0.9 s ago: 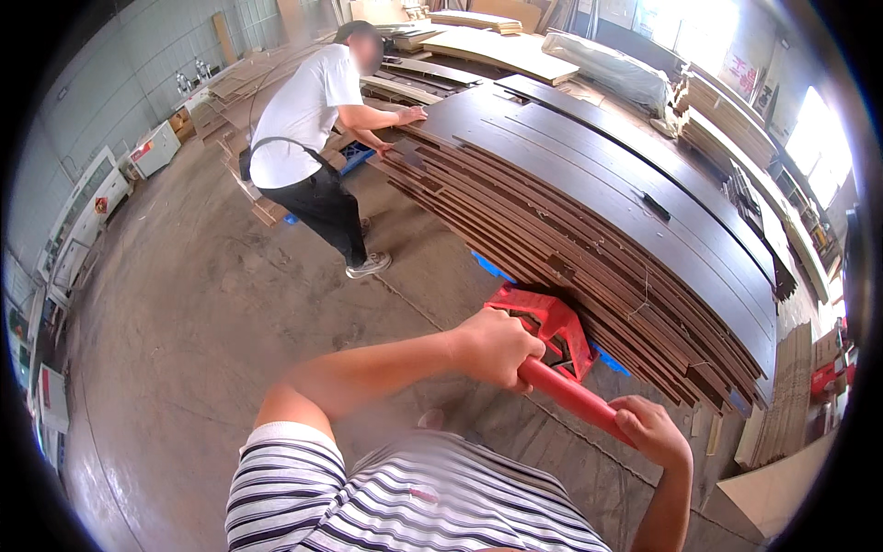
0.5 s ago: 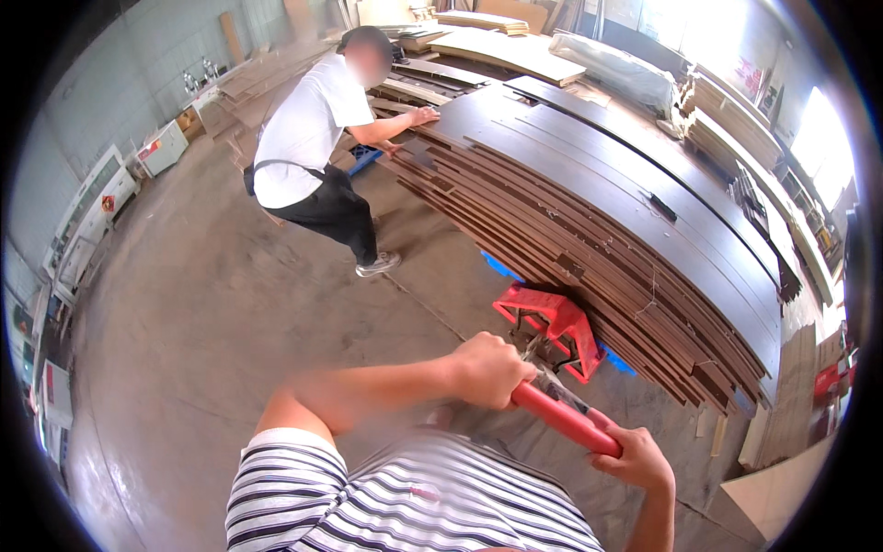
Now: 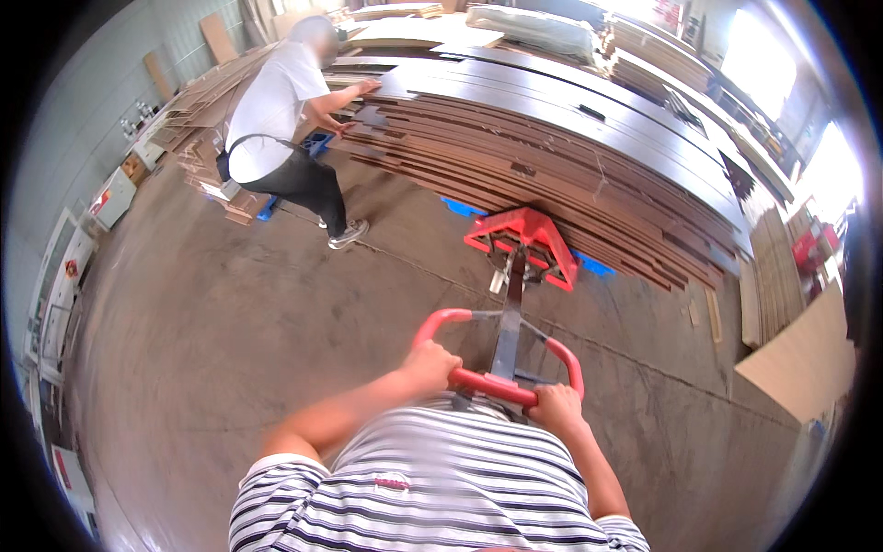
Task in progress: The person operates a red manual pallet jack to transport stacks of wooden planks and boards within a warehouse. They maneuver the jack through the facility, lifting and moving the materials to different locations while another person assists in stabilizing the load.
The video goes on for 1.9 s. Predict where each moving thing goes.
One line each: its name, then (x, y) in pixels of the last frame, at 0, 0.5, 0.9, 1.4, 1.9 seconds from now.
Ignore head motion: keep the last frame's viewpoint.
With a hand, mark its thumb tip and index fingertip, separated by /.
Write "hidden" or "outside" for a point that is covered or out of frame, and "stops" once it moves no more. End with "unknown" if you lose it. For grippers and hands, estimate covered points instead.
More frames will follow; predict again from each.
red manual pallet jack: (516, 276) (514, 293) (514, 256) (508, 203) (519, 189)
left hand: (449, 379)/(451, 371) (445, 392)/(447, 384) (449, 352)/(456, 346) (484, 240)/(484, 228) (532, 172)/(522, 153)
right hand: (528, 408)/(536, 403) (521, 420)/(528, 414) (542, 389)/(549, 384) (581, 279)/(590, 268) (608, 202)/(617, 187)

